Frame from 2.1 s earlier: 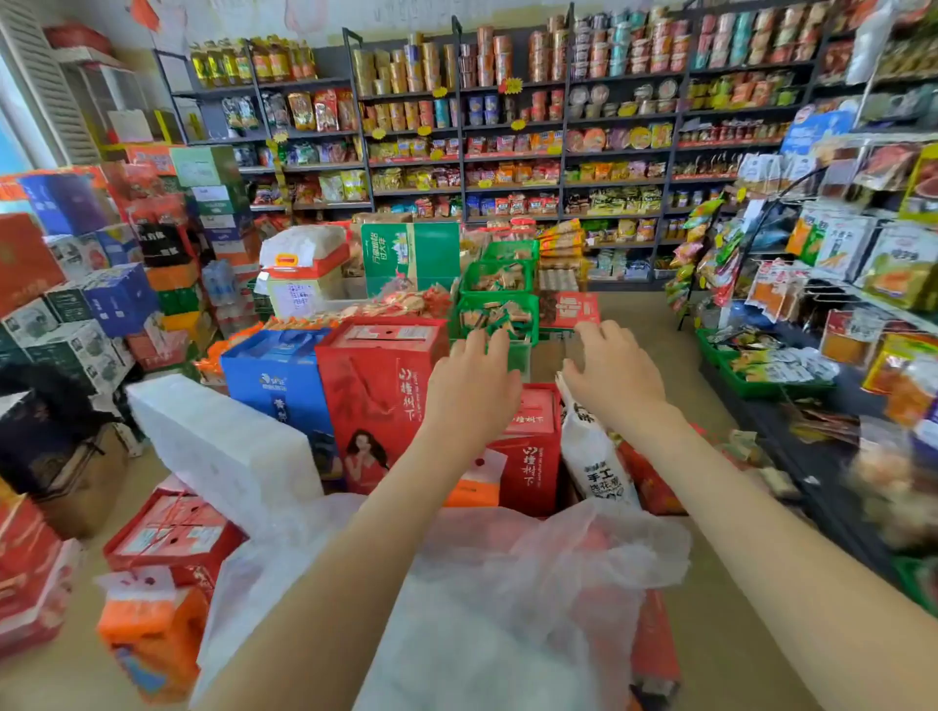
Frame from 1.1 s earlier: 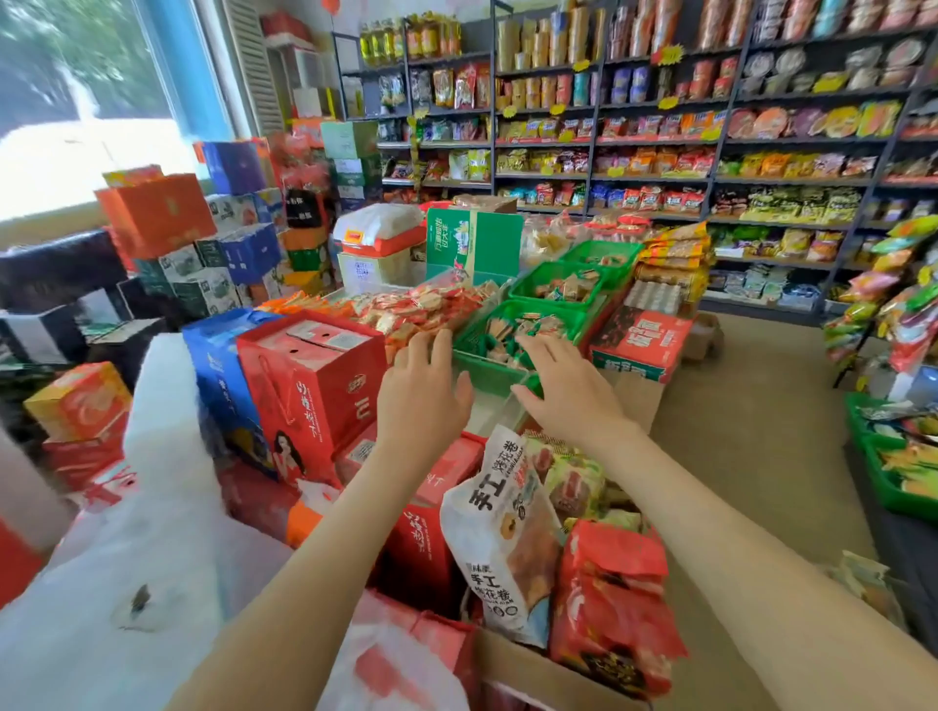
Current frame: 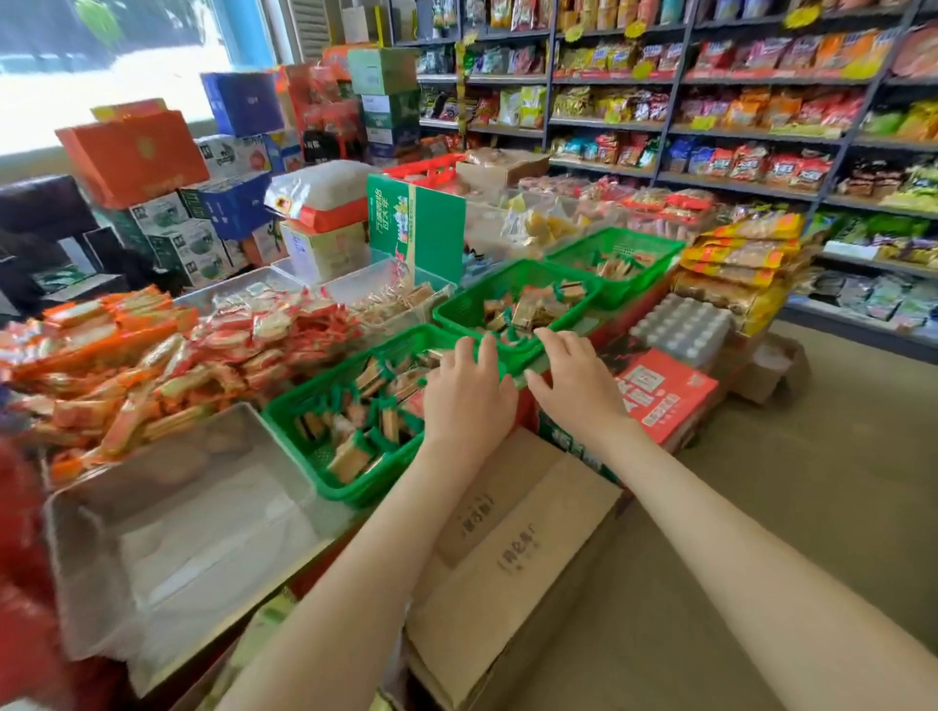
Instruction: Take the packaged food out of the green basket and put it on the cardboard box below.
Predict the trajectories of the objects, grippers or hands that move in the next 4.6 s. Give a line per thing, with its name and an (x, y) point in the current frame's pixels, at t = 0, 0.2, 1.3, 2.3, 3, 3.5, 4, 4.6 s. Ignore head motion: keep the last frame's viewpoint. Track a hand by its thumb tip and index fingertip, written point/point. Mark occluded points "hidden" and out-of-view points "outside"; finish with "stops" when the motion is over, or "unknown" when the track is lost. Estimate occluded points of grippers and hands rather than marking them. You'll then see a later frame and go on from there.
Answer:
green-edged cracker packet: hidden hidden hidden (631, 266) (645, 245) (662, 247) (673, 291) (679, 305)
left hand: (505, 373)/(484, 333) (558, 321)/(540, 291) (677, 235)/(663, 226) (639, 274)/(621, 260) (656, 250)/(634, 243) (661, 295)/(640, 268) (666, 306)/(656, 285) (631, 261)/(614, 257)
right hand: (529, 367)/(540, 325) (571, 321)/(578, 290) (698, 228)/(693, 215) (647, 259)/(630, 244) (652, 245)/(640, 242) (667, 248)/(661, 241) (684, 290)/(675, 288) (654, 255)/(643, 248)

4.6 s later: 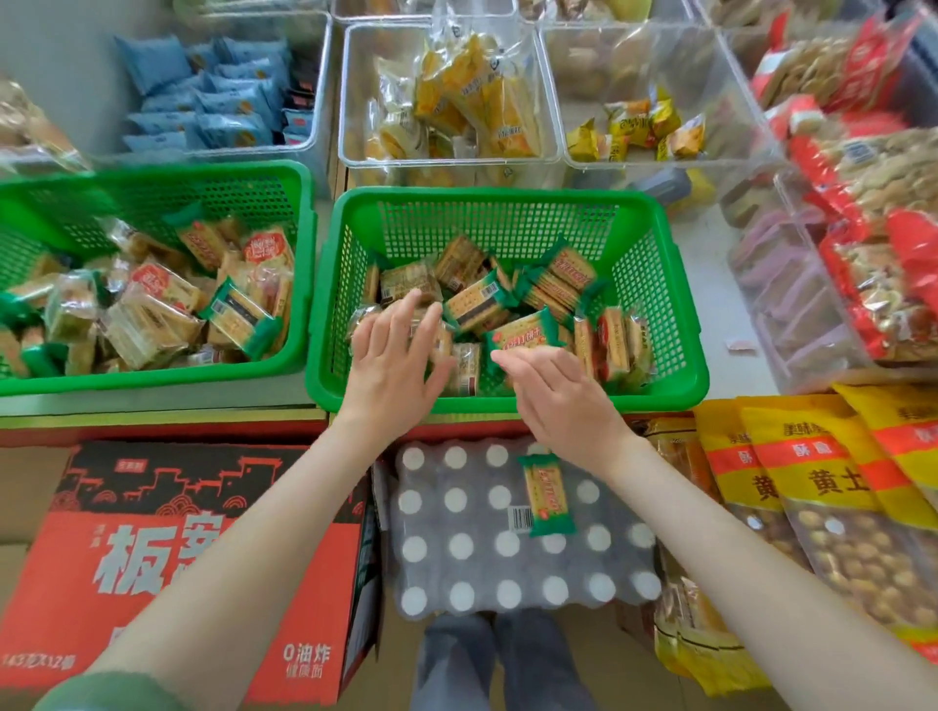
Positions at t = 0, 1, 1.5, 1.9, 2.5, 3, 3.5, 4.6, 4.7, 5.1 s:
green-edged cracker packet: (522, 336) (482, 477) (496, 483) (496, 483) (496, 483) (496, 483) (496, 483) (496, 483) hidden hidden
green-edged cracker packet: (476, 303) (476, 303) (476, 303) (481, 309) (579, 473) (605, 487) stops
green-edged cracker packet: (544, 302) (544, 302) (544, 302) (544, 302) (544, 302) (544, 302) (551, 305) (538, 355) (533, 422) (501, 484)
green-edged cracker packet: (557, 287) (557, 287) (557, 287) (557, 287) (557, 287) (557, 287) (563, 286) (597, 361) (587, 415) (552, 489)
left hand: (444, 353)/(427, 310) (430, 417)/(414, 382) (429, 350)/(418, 313) (435, 339)/(423, 315) (505, 411)/(477, 383) (488, 348)/(487, 319) (525, 310)/(553, 281) (540, 385)/(514, 340) (534, 449)/(508, 401) (496, 507)/(477, 465)
right hand: (522, 383)/(501, 346) (494, 510)/(492, 462) (490, 320)/(453, 272) (511, 319)/(492, 278) (564, 488)/(588, 442) (562, 394)/(550, 378) (560, 294)/(583, 255) (579, 383)/(615, 327) (574, 433)/(604, 378) (541, 509)/(569, 469)

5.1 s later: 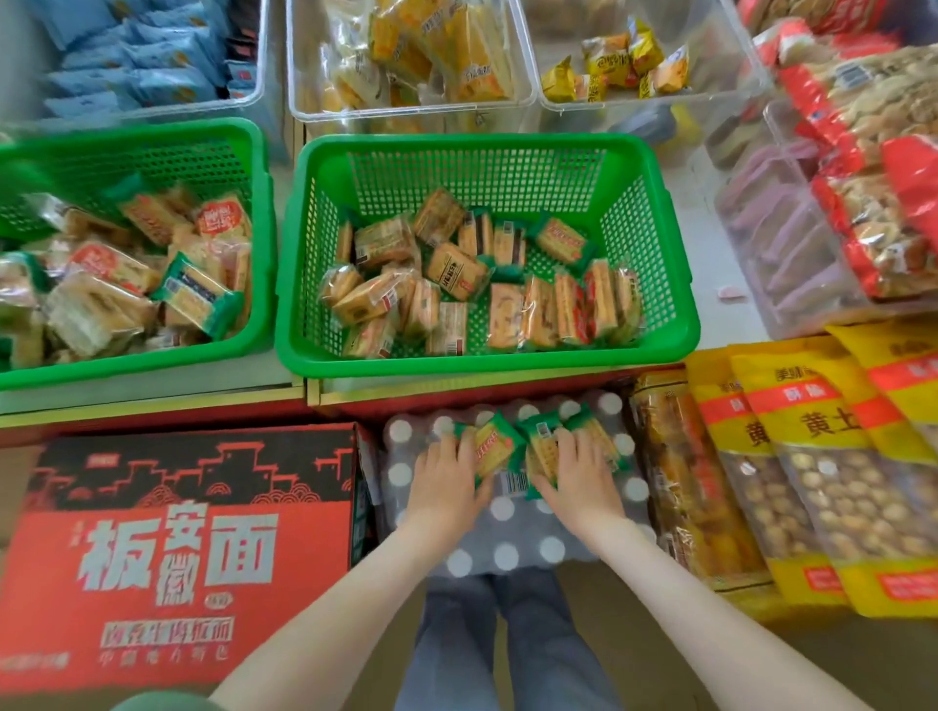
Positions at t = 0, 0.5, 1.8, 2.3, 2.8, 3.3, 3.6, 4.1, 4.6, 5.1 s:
green-edged cracker packet: (509, 248) (509, 248) (529, 231) (476, 449) (498, 437) (485, 455) stops
green-edged cracker packet: (561, 242) (561, 242) (583, 240) (539, 452) (548, 447) (557, 446) stops
green-edged cracker packet: (475, 236) (475, 236) (475, 236) (475, 236) (475, 236) (475, 236) (483, 232) (501, 225) (499, 449) (499, 527)
left hand: (487, 471)/(466, 430) (507, 331)/(506, 303) (544, 250)/(531, 194) (488, 472)/(472, 422) (506, 462)/(498, 411) (432, 282)/(426, 243) (417, 285)/(407, 267) (415, 300)/(401, 278) (411, 478)/(417, 418) (426, 587)/(425, 523)
right hand: (533, 469)/(560, 427) (554, 349)/(545, 335) (582, 251)/(593, 197) (536, 471)/(540, 415) (538, 461)/(560, 409) (513, 273)/(517, 223) (508, 259)/(521, 213) (505, 258)/(492, 194) (506, 488)/(500, 433) (543, 583)/(503, 519)

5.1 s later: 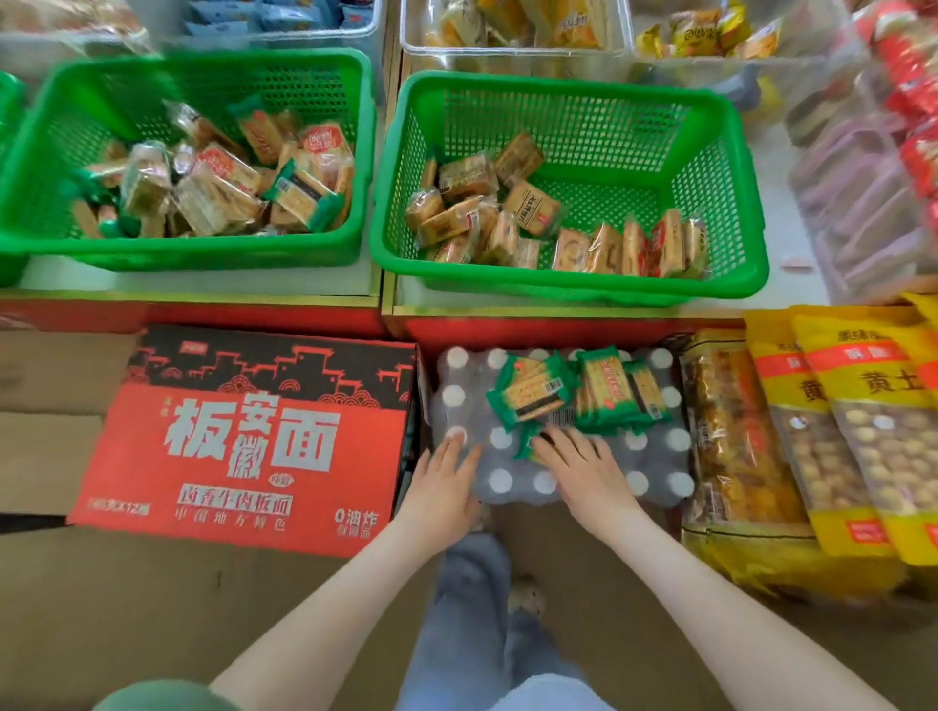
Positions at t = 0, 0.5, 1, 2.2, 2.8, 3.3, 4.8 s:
green-edged cracker packet: (545, 443) (505, 441) (444, 439) hidden hidden hidden hidden
green-edged cracker packet: hidden hidden (112, 166) (112, 166) (126, 155) (164, 139) (512, 364)
green-edged cracker packet: (303, 198) (303, 198) (303, 198) (142, 179) (158, 159) (262, 178) (565, 373)
left hand: (470, 491)/(475, 435) (421, 477)/(414, 416) (171, 349)/(166, 299) (117, 209)/(102, 170) (120, 176)/(139, 156) (152, 178)/(159, 132) (493, 377)/(505, 341)
right hand: (579, 509)/(546, 446) (520, 470)/(494, 414) (239, 300)/(231, 246) (163, 202)/(130, 142) (178, 185)/(144, 121) (253, 205)/(268, 143) (570, 357)/(580, 335)

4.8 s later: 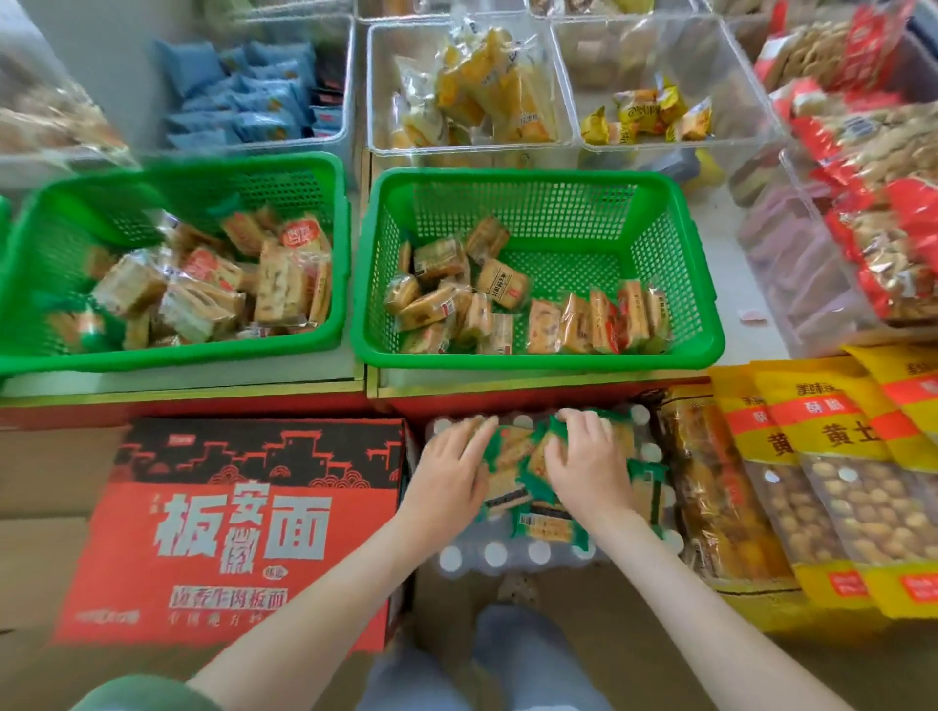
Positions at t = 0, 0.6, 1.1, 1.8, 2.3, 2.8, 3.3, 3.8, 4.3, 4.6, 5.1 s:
green-edged cracker packet: (142, 313) (142, 313) (142, 313) (78, 284) (144, 343) (468, 465) (558, 437) (585, 450) (584, 462) hidden hidden
green-edged cracker packet: (77, 326) (77, 326) hidden hidden (114, 385) (547, 490) (605, 438) (627, 448) (637, 457) hidden hidden
left hand: (481, 464)/(491, 424) (33, 444)/(64, 411) outside outside (86, 385)/(68, 316) (456, 509)/(453, 441) (564, 463)/(557, 416) (590, 470)/(585, 421) (552, 526)/(544, 466) (462, 497)/(448, 444) (388, 368)/(385, 320)
right hand: (554, 437)/(560, 413) (164, 413)/(174, 375) (25, 336)/(42, 289) outside/(16, 284) (95, 350)/(116, 326) (538, 497)/(563, 473) (593, 448)/(632, 416) (619, 478)/(656, 432) (612, 503)/(636, 450) (527, 467)/(539, 412) (424, 316)/(454, 266)

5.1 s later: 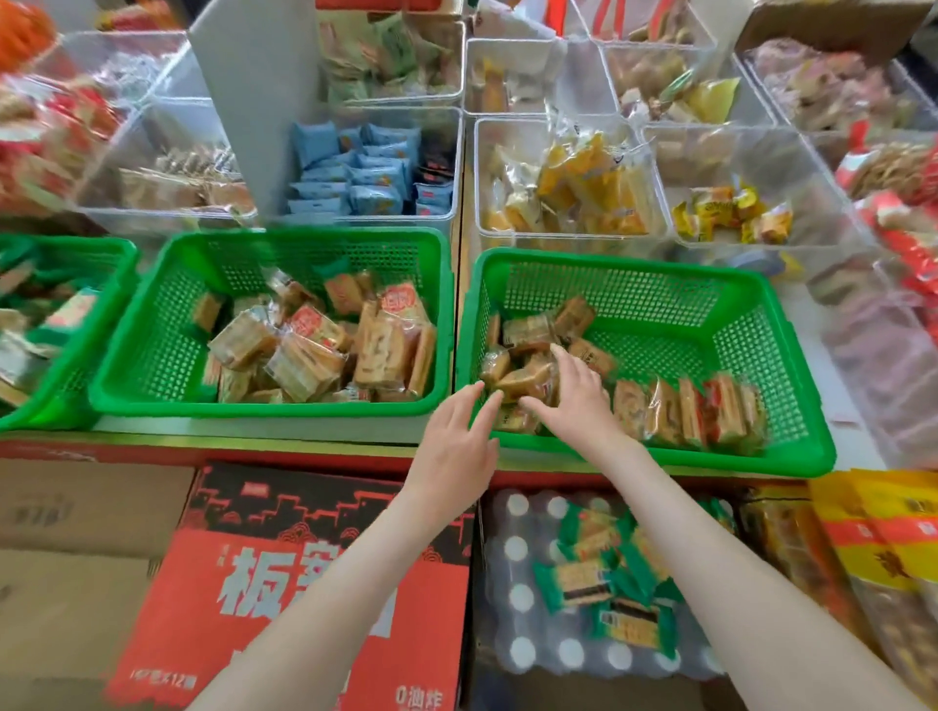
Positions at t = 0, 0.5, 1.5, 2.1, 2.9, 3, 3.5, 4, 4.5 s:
clear-wrapped biscuit packet: (525, 380) (530, 405) hidden (379, 541) (324, 562) stops
clear-wrapped biscuit packet: hidden hidden (527, 393) (411, 542) (367, 544) (367, 544) hidden hidden hidden
clear-wrapped biscuit packet: hidden hidden hidden (540, 384) (540, 384) (540, 384) (540, 384) (534, 383) (399, 468)
clear-wrapped biscuit packet: hidden hidden hidden (548, 403) (569, 397) (571, 396) (584, 392) (622, 374) (463, 456)
left hand: (486, 446)/(489, 398) (533, 432)/(522, 372) (404, 531)/(383, 499) (353, 611)/(358, 560) (473, 418)/(472, 394) (511, 393)/(500, 364) (495, 399)/(507, 356) (536, 416)/(512, 378) (422, 483)/(382, 456)
right hand: (522, 395)/(551, 347) (536, 423)/(540, 382) (529, 416)/(514, 391) (434, 555)/(419, 536) (534, 406)/(524, 372) (554, 392)/(553, 347) (582, 411)/(561, 355) (616, 402)/(616, 357) (462, 483)/(474, 434)

